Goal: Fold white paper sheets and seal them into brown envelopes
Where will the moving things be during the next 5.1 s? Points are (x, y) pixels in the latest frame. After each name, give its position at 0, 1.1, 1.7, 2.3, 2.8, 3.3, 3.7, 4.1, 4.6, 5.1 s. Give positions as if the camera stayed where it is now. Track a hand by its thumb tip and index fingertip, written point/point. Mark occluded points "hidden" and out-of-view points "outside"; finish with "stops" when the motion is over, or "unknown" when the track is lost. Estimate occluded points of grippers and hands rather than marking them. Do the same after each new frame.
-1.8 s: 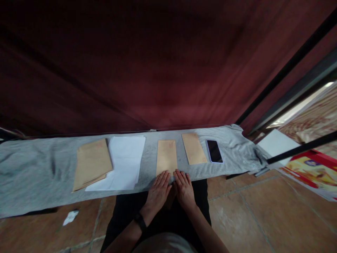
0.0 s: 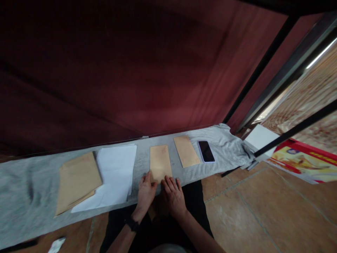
brown envelope: (161, 164) (165, 163) (158, 161) (157, 154) (157, 154) (157, 154) (157, 154) (156, 158) (155, 156) (154, 153)
left hand: (154, 181)/(151, 172) (166, 179)/(164, 175) (156, 180)/(155, 175) (167, 166)/(167, 157) (167, 158)/(168, 151) (166, 190)/(168, 177) (162, 198)/(164, 183) (159, 192)/(164, 182) (161, 179)/(165, 172) (155, 171)/(155, 172)
right hand: (163, 192)/(162, 181) (167, 178)/(167, 184) (169, 188)/(166, 177) (169, 188)/(165, 178) (171, 188)/(166, 177) (171, 189)/(166, 178) (174, 189)/(170, 178) (174, 179)/(172, 172) (171, 170)/(170, 172) (162, 176)/(160, 177)

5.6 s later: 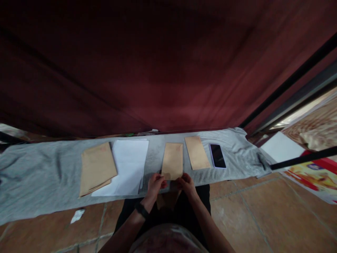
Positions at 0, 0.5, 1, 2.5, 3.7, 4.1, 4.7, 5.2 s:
brown envelope: (173, 161) (173, 160) (173, 161) (180, 156) hidden (197, 152) stops
left hand: (167, 176)/(163, 177) (167, 177)/(164, 177) (166, 177)/(165, 177) (178, 173)/(175, 169) (177, 178)/(176, 177) (176, 180)/(177, 178) (177, 180)/(178, 178) (156, 178)/(158, 169)
right hand: (178, 176)/(178, 177) (170, 190)/(168, 179) (178, 188)/(177, 176) (188, 173)/(185, 177) unknown

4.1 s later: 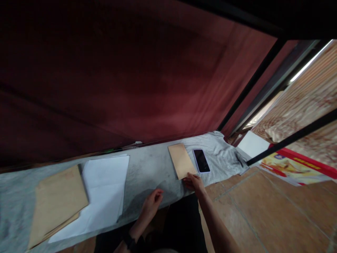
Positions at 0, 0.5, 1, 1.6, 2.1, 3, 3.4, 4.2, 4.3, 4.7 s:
white paper sheet: (102, 194) (102, 194) (102, 194) (102, 194) (104, 192) (149, 185) (153, 181) stops
left hand: (161, 196)/(163, 193) (162, 195)/(164, 193) (139, 198)/(141, 187) (119, 212)/(114, 203) (110, 211)/(115, 204) (166, 199)/(164, 197) (137, 191)/(139, 183) (145, 186)/(140, 176) (144, 188)/(138, 177) (152, 195)/(153, 181)

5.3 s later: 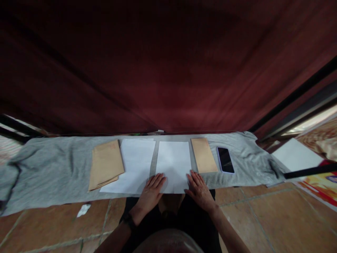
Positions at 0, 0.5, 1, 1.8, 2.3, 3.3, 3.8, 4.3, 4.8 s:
white paper sheet: (174, 166) (174, 172) (174, 172) (175, 160) (182, 142) (171, 166) (172, 170) (173, 169) (173, 163)
left hand: (159, 192)/(167, 180) (159, 196)/(169, 192) (152, 191)/(162, 188) (160, 165)/(155, 171) (158, 159)/(157, 156) (161, 165)/(160, 166) (158, 184)/(158, 171) (151, 191)/(167, 184) (159, 175)/(158, 179)
right hand: (188, 190)/(187, 176) (199, 191)/(187, 181) (195, 190)/(188, 186) (190, 164)/(189, 167) (203, 151)/(200, 148) (185, 194)/(181, 179) (195, 193)/(183, 184) (193, 192)/(184, 184) (191, 176)/(189, 173)

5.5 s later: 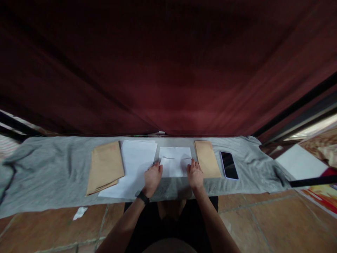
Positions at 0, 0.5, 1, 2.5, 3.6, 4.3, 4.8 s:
left hand: (160, 166)/(159, 167) (161, 158)/(159, 158) (162, 154)/(159, 154) (175, 164)/(176, 154) (175, 156)/(172, 148) (169, 158)/(167, 149) (170, 157)/(167, 150)
right hand: (190, 166)/(191, 160) (188, 157)/(190, 153) (188, 153)/(191, 147) (173, 156)/(171, 151) (181, 159)/(184, 151) (174, 157)/(175, 150) (181, 158)/(186, 150)

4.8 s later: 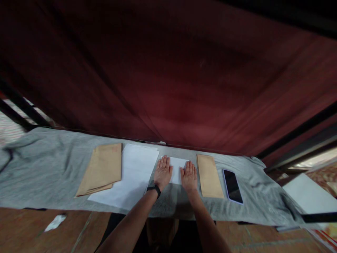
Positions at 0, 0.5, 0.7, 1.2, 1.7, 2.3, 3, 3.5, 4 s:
left hand: (171, 167)/(168, 159) (174, 177)/(174, 167) (168, 178)/(166, 168) (166, 180)/(165, 168) (167, 180)/(165, 168) (176, 169)/(175, 160) (167, 176)/(165, 164) (171, 185)/(166, 172) (168, 185)/(167, 173)
right hand: (182, 170)/(188, 162) (182, 169)/(188, 162) (182, 169)/(188, 162) (173, 168)/(175, 160) (183, 169)/(188, 161) (183, 169)/(189, 162) (183, 169)/(189, 162) (183, 169)/(189, 161) (175, 177)/(176, 168)

